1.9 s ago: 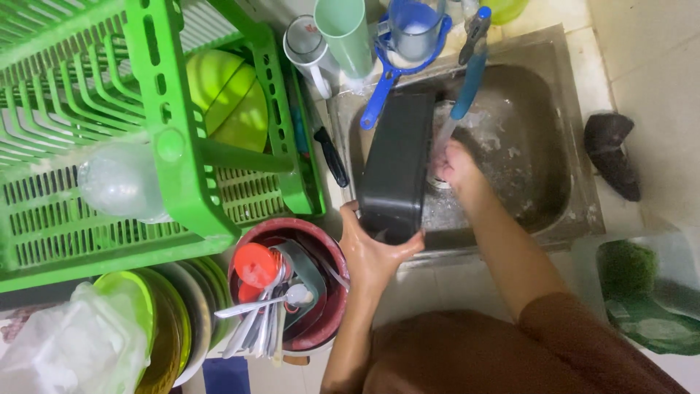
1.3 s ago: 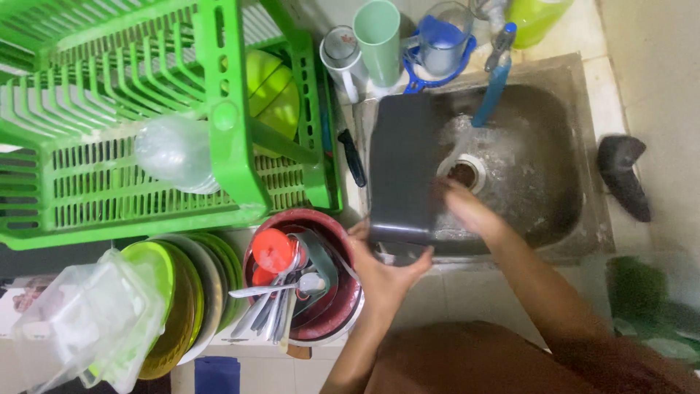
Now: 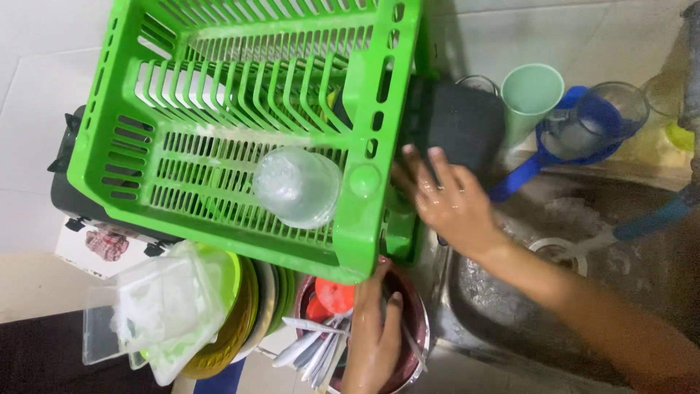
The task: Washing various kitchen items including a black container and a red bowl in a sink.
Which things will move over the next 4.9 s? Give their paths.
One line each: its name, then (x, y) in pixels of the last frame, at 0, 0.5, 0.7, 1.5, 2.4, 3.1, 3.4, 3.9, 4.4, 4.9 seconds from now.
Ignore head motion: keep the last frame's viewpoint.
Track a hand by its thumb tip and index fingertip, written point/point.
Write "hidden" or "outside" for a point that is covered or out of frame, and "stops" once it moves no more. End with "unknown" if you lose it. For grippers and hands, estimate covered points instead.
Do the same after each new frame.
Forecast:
black rectangular container: (437, 120) (335, 93) (340, 95) hidden hidden hidden hidden hidden (368, 95) (368, 95)
dark red bowl stack with dishes: (361, 326) (361, 326) (361, 326) (361, 326) (355, 317) (364, 302) (370, 306) (526, 313) (563, 269) (568, 263)
round orange lid: (336, 294) (336, 294) (336, 294) (336, 294) (335, 279) (342, 266) (350, 268) (534, 258) (570, 225) (579, 215)
left hand: (396, 299)/(389, 267) (407, 306)/(402, 271) (406, 308)/(404, 277) (335, 387)/(340, 364) (271, 350)/(298, 330) (305, 328)/(320, 313) (312, 328)/(324, 312) (440, 292)/(442, 270) (468, 241)/(493, 239) (553, 251)/(549, 228)
right hand: (424, 184)/(402, 160) (381, 142)/(357, 121) (387, 146)/(374, 128) (439, 275)/(434, 258) (391, 297)/(396, 278) (405, 296)/(402, 273) (418, 298)/(415, 276) (604, 340)/(602, 317) (624, 289)/(630, 267) (572, 226)/(573, 224)

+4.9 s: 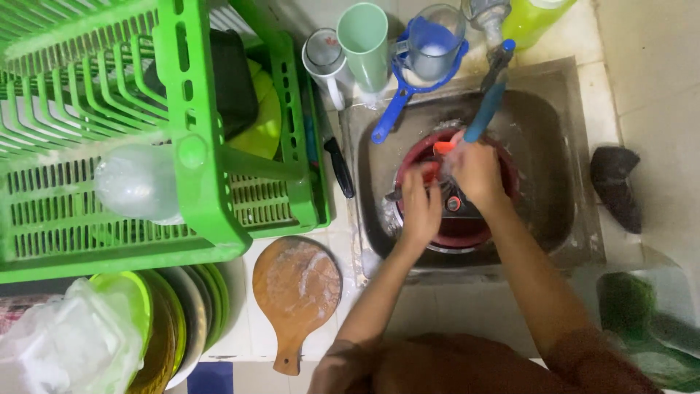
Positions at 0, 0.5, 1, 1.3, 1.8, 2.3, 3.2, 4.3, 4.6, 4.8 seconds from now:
round orange lid: (451, 144) (458, 145) (446, 152) (454, 154) (463, 157) (445, 163) (455, 161) (450, 162) (442, 159) (455, 156)
left hand: (437, 184)/(429, 164) (448, 148)/(446, 141) (444, 175)/(444, 172) (432, 197)/(429, 189) (453, 152)/(454, 143) (445, 158)/(441, 152) (443, 156)/(443, 155) (433, 155)/(435, 158) (434, 151)/(433, 158) (444, 158)/(436, 159)
right hand: (449, 156)/(450, 154) (475, 132)/(469, 137) (468, 128)/(460, 147) (457, 159)/(457, 151) (464, 154)/(477, 135) (461, 151)/(457, 138) (459, 151)/(460, 133) (454, 159)/(455, 139) (456, 155)/(455, 139) (458, 152)/(461, 141)

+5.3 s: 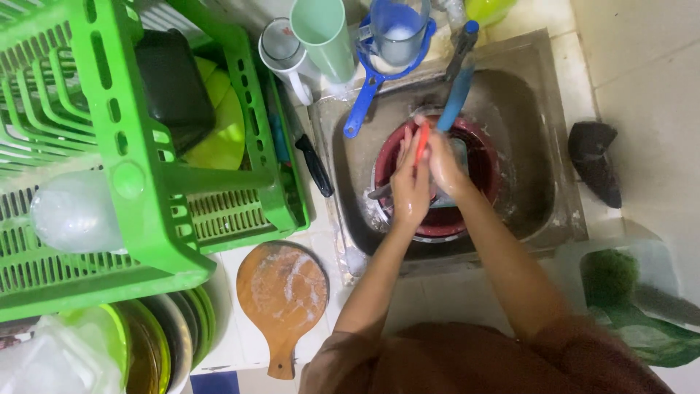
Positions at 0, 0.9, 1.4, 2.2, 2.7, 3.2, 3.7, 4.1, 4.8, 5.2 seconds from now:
round orange lid: (422, 142) (424, 138) (416, 159) (53, 145) (159, 198) stops
stack of clear plastic cups: (78, 211) (78, 211) (78, 211) (98, 198) (60, 190) (40, 196) stops
left hand: (418, 150)/(414, 130) (408, 129)/(418, 139) (411, 183)/(403, 174) (107, 285)/(57, 271) (57, 263)/outside (378, 225)/(379, 211) (419, 179)/(396, 154) (414, 179)/(405, 180) (428, 149)/(432, 153) (409, 143)/(419, 153)
right hand: (432, 129)/(419, 128) (441, 122)/(434, 133) (440, 134)/(426, 141) (39, 155)/(25, 122) (86, 186)/(35, 162) (473, 119)/(473, 106) (428, 175)/(426, 155) (436, 159)/(428, 143) (427, 127)/(420, 119) (425, 120)/(414, 135)

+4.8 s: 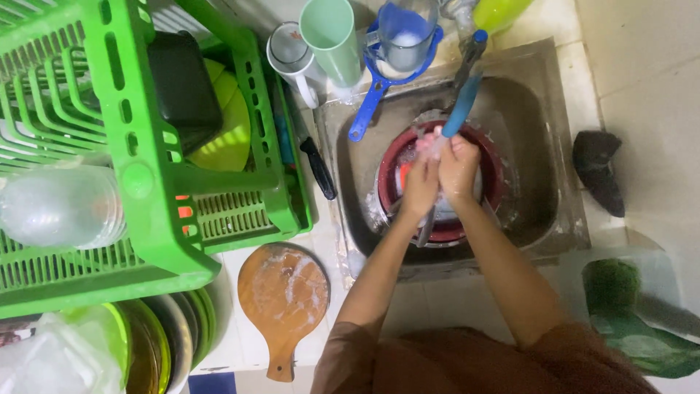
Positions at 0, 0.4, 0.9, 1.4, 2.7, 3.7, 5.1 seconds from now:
metal fork: (429, 202) (428, 195) (425, 183) (420, 173) (415, 189) hidden (74, 251)
left hand: (435, 159)/(439, 164) (416, 153)/(427, 164) (430, 152)/(436, 150) (409, 148)/(424, 168) (418, 158)/(423, 174) (393, 206)/(406, 209) (412, 191)/(405, 169)
right hand: (436, 139)/(428, 130) (434, 132)/(422, 146) (436, 138)/(430, 127) (427, 143)/(418, 143) (422, 139)/(412, 131) (398, 188)/(387, 189) (425, 203)/(427, 179)

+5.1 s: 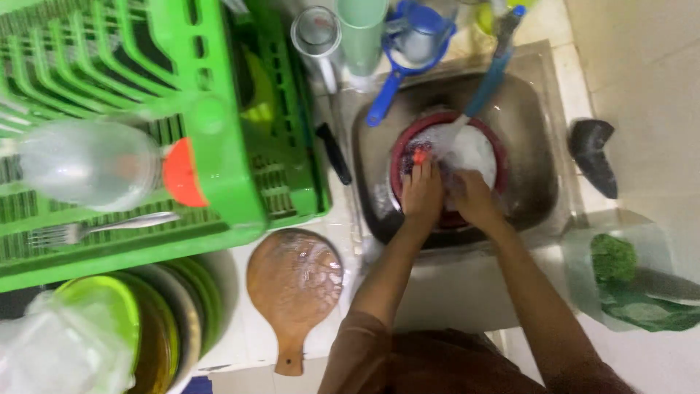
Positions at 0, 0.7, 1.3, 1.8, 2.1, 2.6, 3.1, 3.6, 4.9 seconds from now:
left hand: (439, 182)/(432, 161) (438, 157)/(437, 157) (446, 156)/(443, 151) (449, 163)/(437, 150) (445, 160)/(443, 152) (445, 158)/(445, 159) (444, 155)/(445, 157) (443, 157)/(443, 159) (428, 154)/(427, 143)
right hand: (451, 194)/(452, 171) (442, 143)/(437, 147) (448, 127)/(435, 130) (447, 131)/(433, 118) (449, 133)/(436, 120) (448, 123)/(433, 129) (453, 130)/(439, 121) (454, 120)/(438, 128) (533, 64)/(540, 35)

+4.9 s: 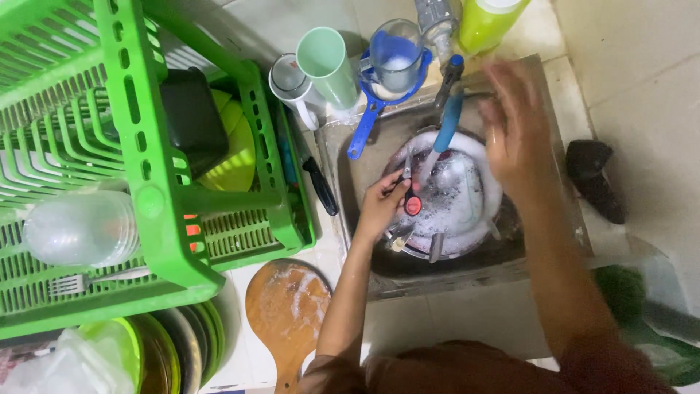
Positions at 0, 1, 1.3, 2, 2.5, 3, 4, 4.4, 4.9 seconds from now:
red and black scissors: (408, 186) (436, 181) (426, 183) (423, 183) (421, 180) (422, 191) (120, 270) (104, 275) (104, 275)
left hand: (408, 184)/(409, 171) (435, 182)/(436, 171) (429, 186)/(427, 178) (424, 191)/(418, 166) (425, 188)/(423, 176) (425, 205)/(418, 182) (306, 310)/(316, 295) (356, 279)/(358, 267) (441, 196)/(434, 193)
right hand: (484, 104)/(487, 75) (441, 159)/(435, 152) (428, 165)/(415, 159) (424, 157)/(411, 148) (424, 166)/(414, 154) (423, 151)/(411, 163) (85, 312)/(83, 283) (390, 222)/(389, 210) (466, 276)/(460, 261)

